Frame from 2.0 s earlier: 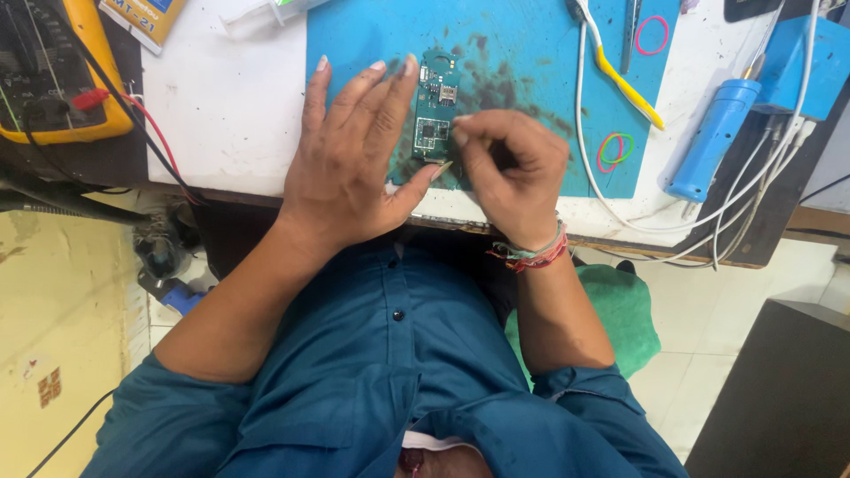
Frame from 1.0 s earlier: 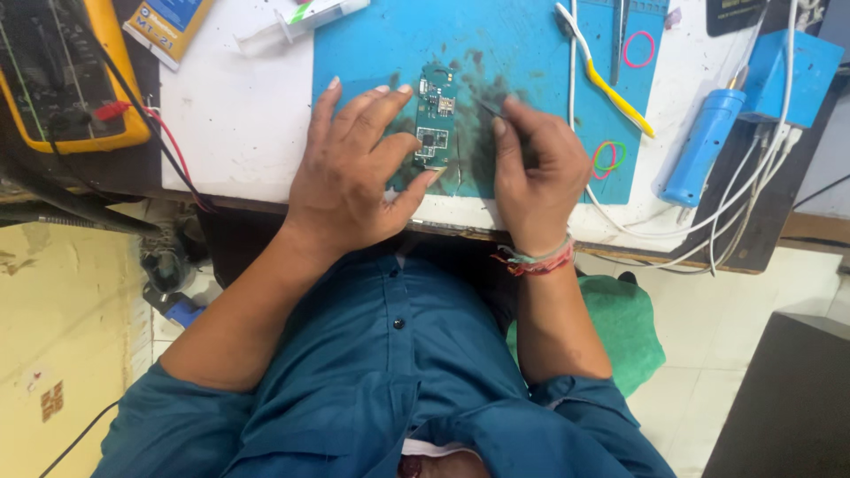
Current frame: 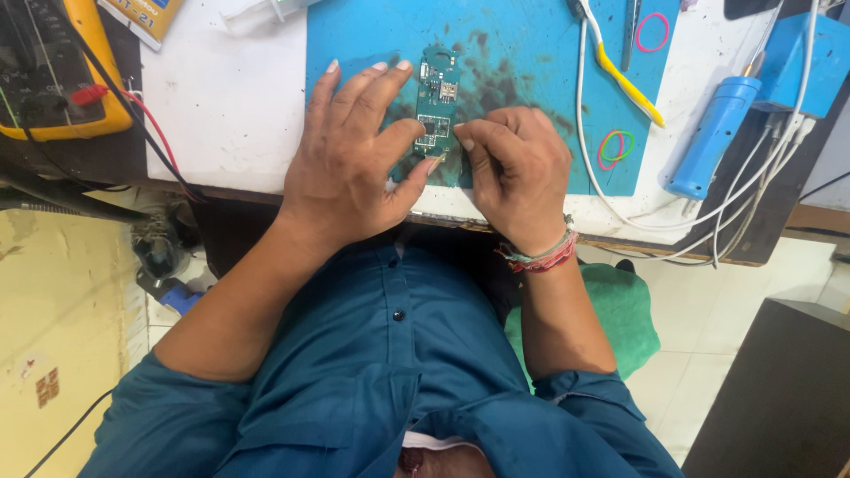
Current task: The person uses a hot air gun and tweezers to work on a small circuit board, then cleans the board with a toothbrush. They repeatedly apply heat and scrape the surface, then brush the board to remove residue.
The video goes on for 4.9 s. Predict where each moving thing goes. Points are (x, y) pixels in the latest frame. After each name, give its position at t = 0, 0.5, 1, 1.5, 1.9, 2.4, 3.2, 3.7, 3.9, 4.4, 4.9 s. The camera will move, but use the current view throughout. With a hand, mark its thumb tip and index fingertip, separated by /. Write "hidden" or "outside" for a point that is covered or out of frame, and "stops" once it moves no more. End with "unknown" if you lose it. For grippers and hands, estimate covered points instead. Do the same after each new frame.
yellow and white toothbrush: (607, 64) (607, 64) (607, 64) (607, 64) (607, 64) (607, 64) (624, 51) (507, 151) (508, 152) (496, 149) (491, 153)
small metal scalpel blade: (454, 127) (454, 129) (454, 128) (530, 60) (523, 63) stops
left hand: (430, 165)/(412, 134) (430, 164)/(412, 133) (430, 163)/(412, 132) (426, 163)/(409, 131) (425, 151)/(394, 152) (427, 147)/(399, 150) (431, 159)/(412, 121) (436, 167)/(428, 99) (437, 162)/(427, 100) stops
right hand: (465, 133)/(464, 131) (465, 134)/(464, 131) (468, 133)/(467, 128) (520, 104)/(522, 84) (509, 107)/(525, 104) (497, 113)/(526, 138) (622, 78)/(626, 73) (519, 167)/(517, 147) (519, 167)/(515, 149) (515, 161)/(505, 150) (503, 168)/(494, 158)

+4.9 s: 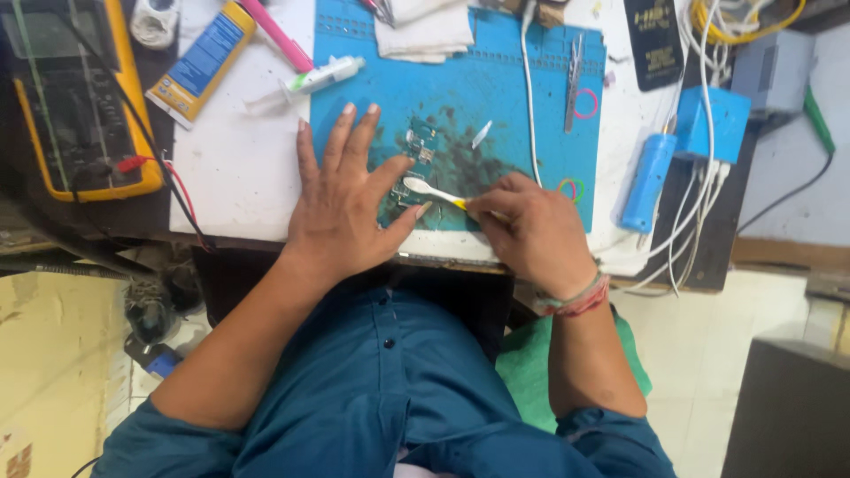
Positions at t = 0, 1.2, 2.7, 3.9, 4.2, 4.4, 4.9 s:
yellow and white toothbrush: (464, 203) (462, 207) (447, 195) (422, 184) (421, 184) (413, 180) (412, 185)
left hand: (419, 211)/(405, 164) (422, 212)/(406, 159) (404, 207)/(398, 157) (403, 202)/(391, 159) (404, 203)/(385, 167) stops
right hand: (475, 216)/(466, 208) (465, 218)/(461, 210) (456, 200)/(455, 185) (445, 206)/(432, 186) (437, 204)/(428, 187) (429, 202)/(418, 185) (429, 203)/(418, 190)

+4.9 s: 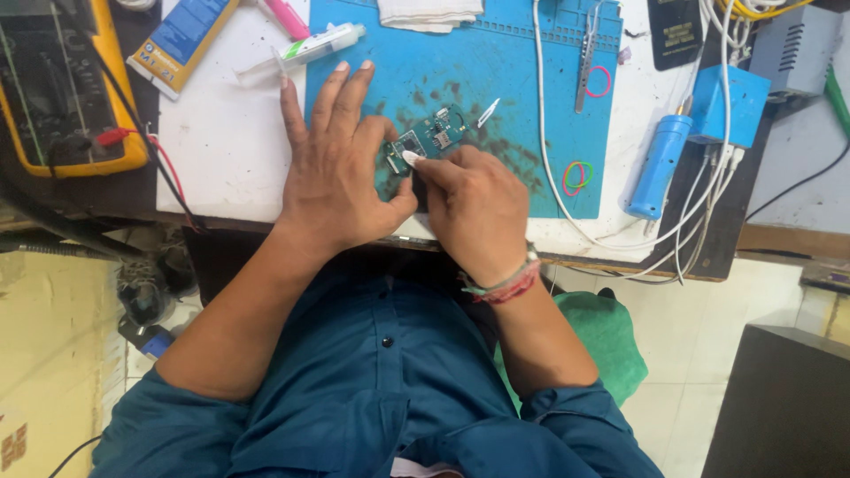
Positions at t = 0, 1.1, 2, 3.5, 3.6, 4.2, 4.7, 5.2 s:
yellow and white toothbrush: (413, 159) (406, 139) (406, 146) (409, 144) (409, 136) (405, 130) (406, 135) (410, 153)
right hand: (430, 179)/(419, 165) (416, 165)/(409, 151) (416, 165)/(410, 151) (419, 169)/(411, 150) (419, 164)/(412, 145) (412, 162)/(404, 139) (413, 166)/(407, 147) (415, 174)/(410, 158)

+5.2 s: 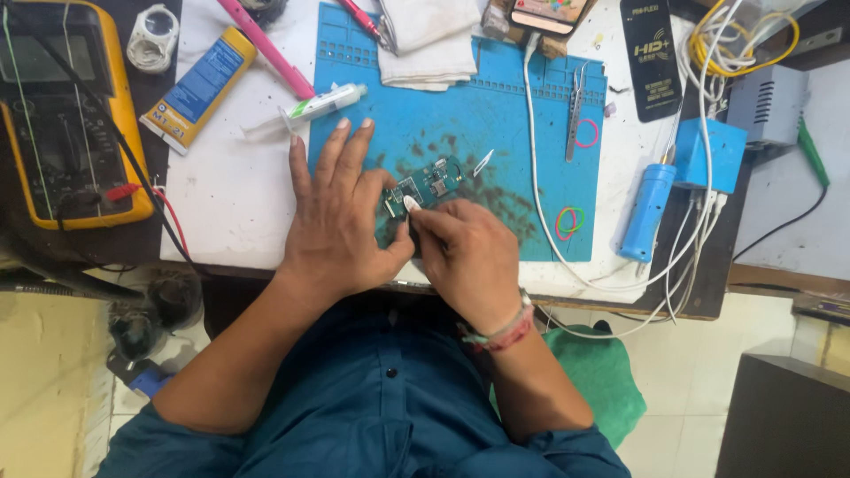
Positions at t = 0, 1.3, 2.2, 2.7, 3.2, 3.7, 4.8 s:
yellow and white toothbrush: (412, 206) (415, 189) (409, 186) (410, 199) (412, 193) (411, 193) (408, 182)
right hand: (416, 225)/(411, 211) (418, 209)/(414, 200) (411, 214)/(408, 203) (415, 221)/(411, 211) (415, 216)/(413, 205) (415, 215)/(412, 203) (413, 206)/(409, 193)

